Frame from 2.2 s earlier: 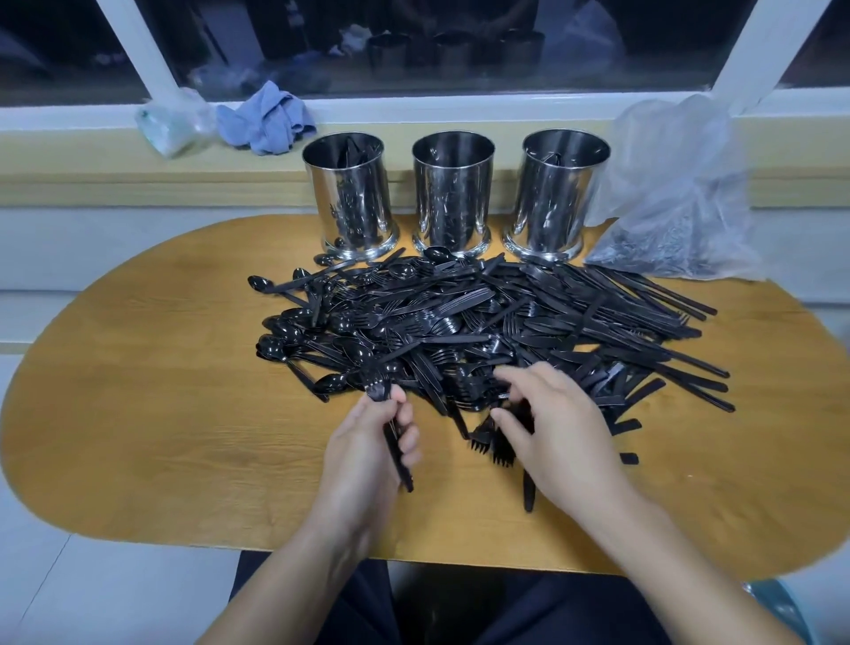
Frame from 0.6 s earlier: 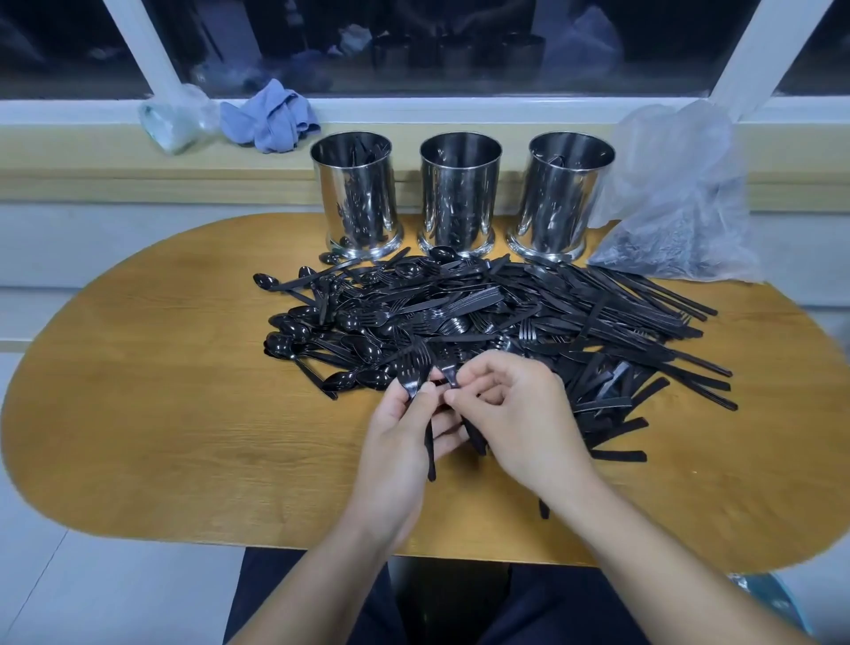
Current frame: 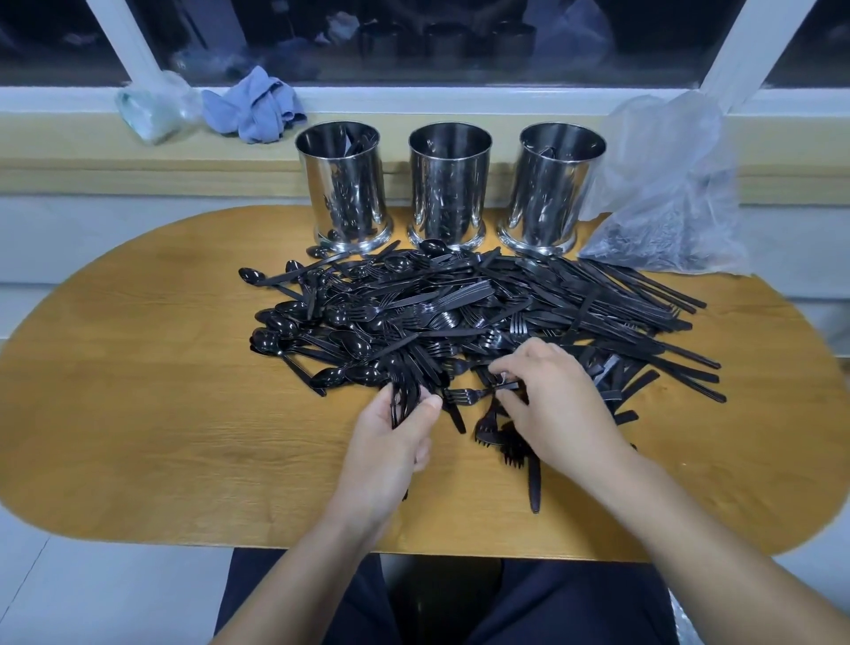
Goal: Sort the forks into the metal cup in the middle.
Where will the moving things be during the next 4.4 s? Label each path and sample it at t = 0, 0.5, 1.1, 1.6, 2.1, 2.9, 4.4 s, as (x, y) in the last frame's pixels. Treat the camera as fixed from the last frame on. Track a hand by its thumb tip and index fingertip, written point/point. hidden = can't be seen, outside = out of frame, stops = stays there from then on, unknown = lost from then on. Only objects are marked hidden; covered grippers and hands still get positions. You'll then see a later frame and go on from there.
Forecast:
bunch of black plastic forks: (404, 415) (392, 415) (377, 415) (366, 413) (371, 400) (358, 413) (359, 414)
black plastic fork: hidden hidden hidden (429, 362) (411, 357) hidden hidden
left hand: (433, 394)/(432, 408) (411, 382)/(409, 404) (368, 367)/(385, 394) (364, 373)/(376, 398) (390, 369)/(398, 384) (356, 371)/(365, 397) (364, 381)/(370, 384)
right hand: (500, 390)/(493, 365) (504, 375)/(505, 379) (439, 377)/(442, 369) (441, 375)/(448, 381) (436, 390)/(434, 403) (478, 338)/(476, 345) (457, 364)/(457, 374)

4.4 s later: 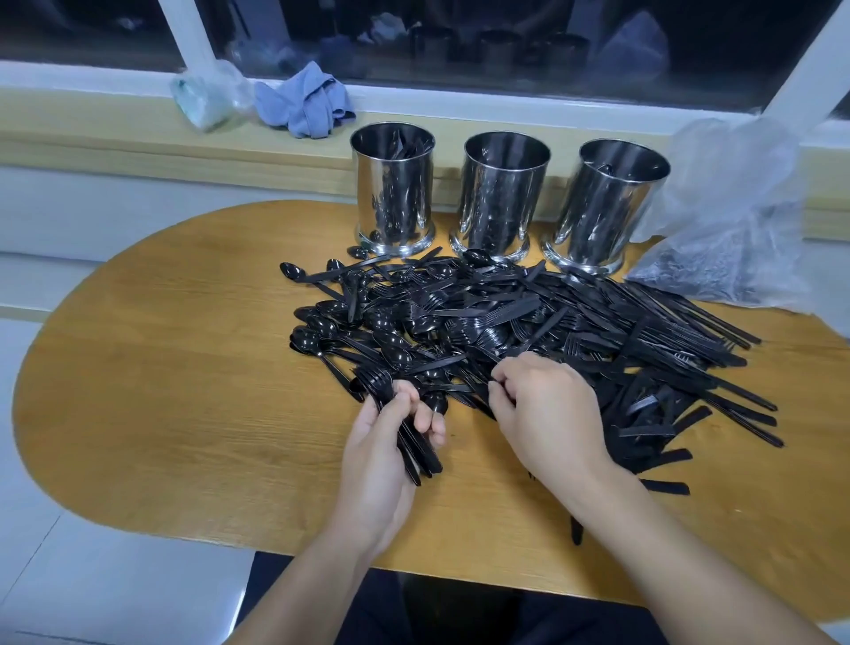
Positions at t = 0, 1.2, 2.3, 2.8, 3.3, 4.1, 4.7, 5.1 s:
bunch of black plastic forks: (402, 426) (407, 431) (386, 430) (346, 430) (346, 427) (356, 410) (360, 411) (400, 406)
black plastic fork: hidden hidden hidden hidden hidden hidden (478, 333) (449, 350)
left hand: (409, 392)/(416, 396) (417, 396)/(424, 400) (402, 395)/(409, 408) (343, 388)/(350, 400) (350, 392)/(349, 396) (360, 365)/(373, 392) (366, 370)/(375, 392) (424, 365)/(426, 378)
right hand: (503, 382)/(502, 393) (481, 417)/(491, 394) (425, 433)/(418, 448) (466, 406)/(461, 398) (476, 397)/(479, 391) (500, 328)/(484, 302) (505, 329)/(498, 327) (461, 366)/(482, 393)

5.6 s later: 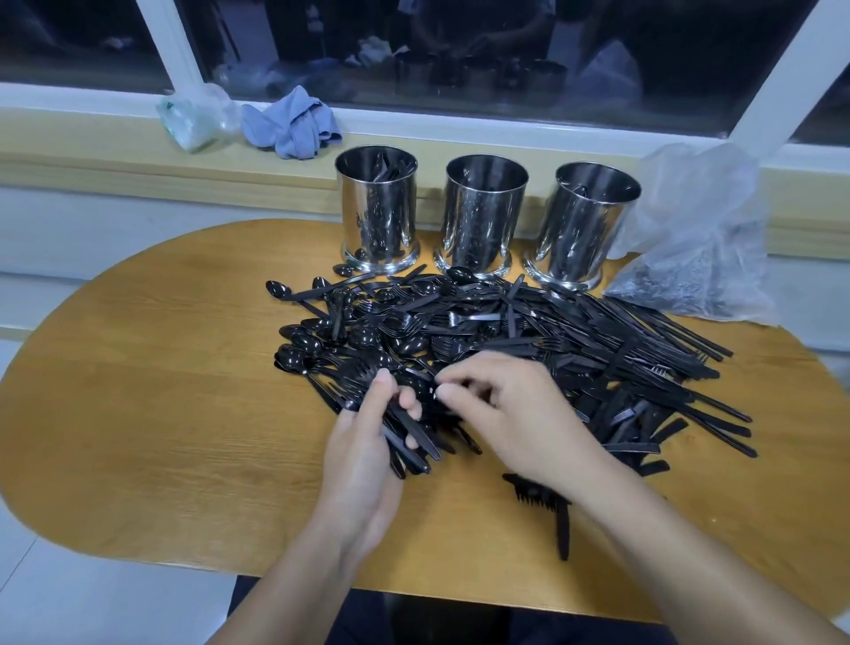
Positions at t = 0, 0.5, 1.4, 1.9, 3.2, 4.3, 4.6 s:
bunch of black plastic forks: (390, 420) (408, 428) (413, 415) (403, 424) (395, 423) (409, 423) (410, 433)
left hand: (391, 372)/(411, 398) (411, 378)/(408, 393) (435, 370)/(439, 403) (421, 376)/(406, 417) (408, 378)/(411, 424) (425, 388)/(421, 405) (430, 400)/(427, 415)
right hand: (445, 388)/(438, 384) (511, 354)/(505, 336) (451, 429)/(439, 432) (503, 363)/(506, 355) (463, 401)/(479, 389) (475, 430)/(473, 441) (514, 367)/(502, 353)

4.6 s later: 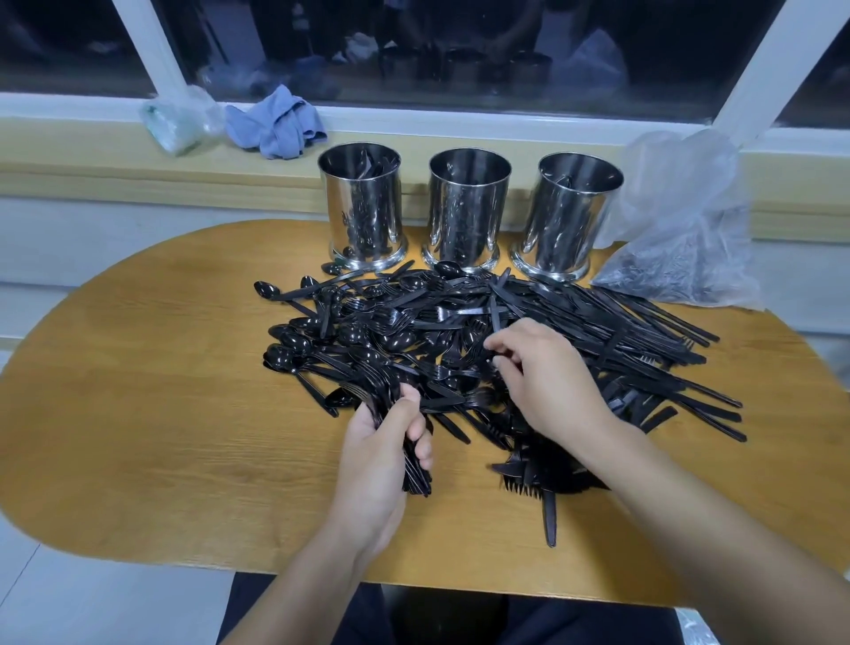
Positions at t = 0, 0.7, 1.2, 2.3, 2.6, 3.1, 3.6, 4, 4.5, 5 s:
bunch of black plastic forks: (396, 426) (394, 427) (392, 422) (406, 431) (411, 432) (420, 430) (421, 437) (415, 440) (420, 431) (426, 424)
black plastic fork: hidden hidden hidden hidden hidden hidden hidden (514, 403) (480, 378) (475, 422)
left hand: (415, 393)/(412, 407) (415, 392)/(409, 417) (415, 387)/(416, 401) (420, 385)/(412, 411) (424, 385)/(429, 423) (450, 397)/(450, 421) (433, 395)/(432, 420) (440, 400)/(425, 429) (449, 402)/(451, 393) (468, 394)/(463, 412)
right hand: (500, 358)/(487, 345) (464, 371)/(468, 380) (456, 365)/(458, 374) (531, 397)/(498, 378) (509, 383)/(499, 380) (460, 424)/(453, 429) (514, 409)/(517, 375) (524, 403)/(520, 399) (496, 384)/(497, 390) (474, 390)/(474, 440)

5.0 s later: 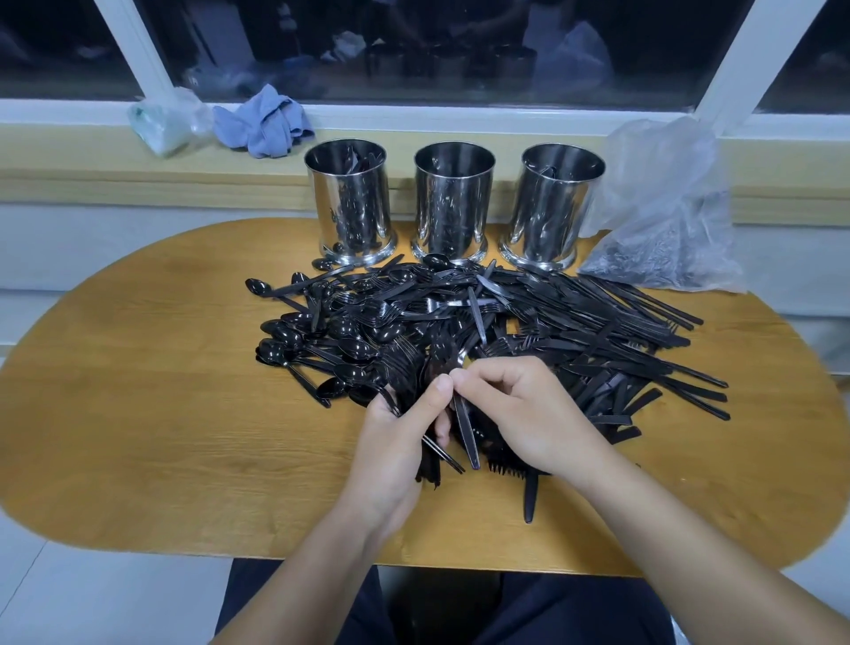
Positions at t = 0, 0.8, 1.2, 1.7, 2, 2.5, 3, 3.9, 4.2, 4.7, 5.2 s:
bunch of black plastic forks: (413, 410) (415, 417) (392, 418) (391, 418) (390, 414) (397, 402) (385, 394) (433, 404) (442, 411) (451, 377) (452, 381)
black plastic fork: (460, 406) (441, 391) hidden hidden hidden hidden hidden hidden hidden hidden hidden
black plastic fork: hidden hidden hidden hidden (473, 377) (430, 389) hidden hidden hidden hidden hidden
left hand: (452, 379)/(450, 397) (455, 405)/(459, 392) (420, 391)/(414, 400) (418, 386)/(421, 436) (419, 383)/(414, 439) (450, 401)/(438, 412) (421, 384)/(421, 404) (450, 421)/(452, 411) (466, 443)/(455, 416) (461, 419)/(447, 416) (470, 416)/(467, 421)
right hand: (458, 374)/(459, 423) (442, 377)/(460, 413) (501, 390)/(490, 382) (505, 395)/(481, 389) (493, 375)/(478, 368) (447, 406)/(440, 424) (447, 399)/(447, 373) (398, 421)/(412, 370) (413, 418)/(430, 395) (422, 380)/(448, 372) (423, 393)/(439, 370)

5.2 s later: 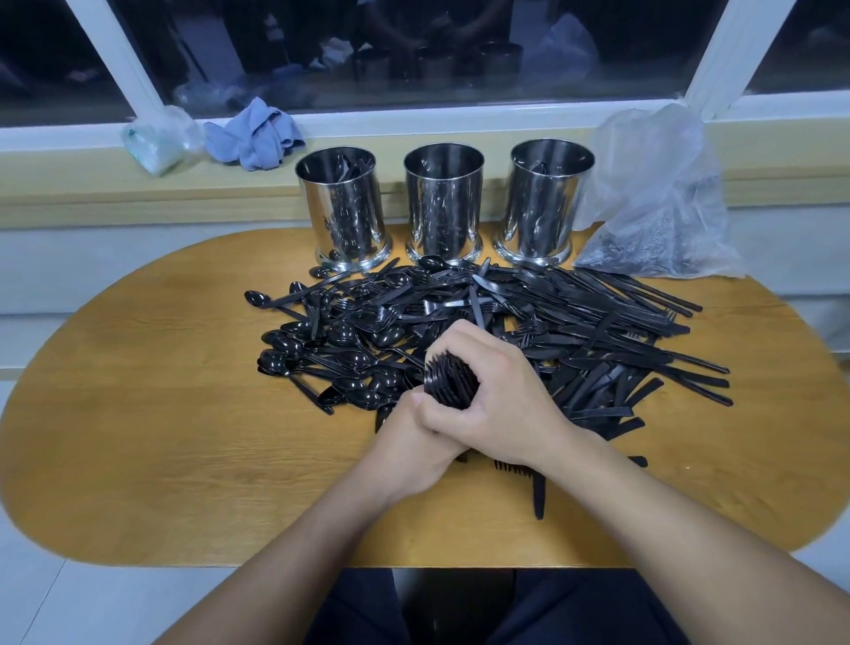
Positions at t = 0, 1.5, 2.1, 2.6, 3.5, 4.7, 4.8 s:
bunch of black plastic forks: (450, 383) (467, 145) (457, 168) (454, 150) hidden hidden hidden
black plastic knife: hidden hidden hidden hidden (527, 431) (471, 430) (466, 436)
left hand: (471, 416)/(469, 421) (466, 179)/(447, 174) (464, 182)/(427, 172) (450, 191)/(442, 210) (531, 440)/(517, 436) (447, 382)/(459, 396) (452, 385)/(469, 392)
right hand: (422, 396)/(436, 373) (434, 195)/(481, 165) (440, 196)/(477, 170) (494, 253)/(498, 237) (577, 446)/(559, 417) (618, 406)/(590, 383) (608, 405)/(584, 386)

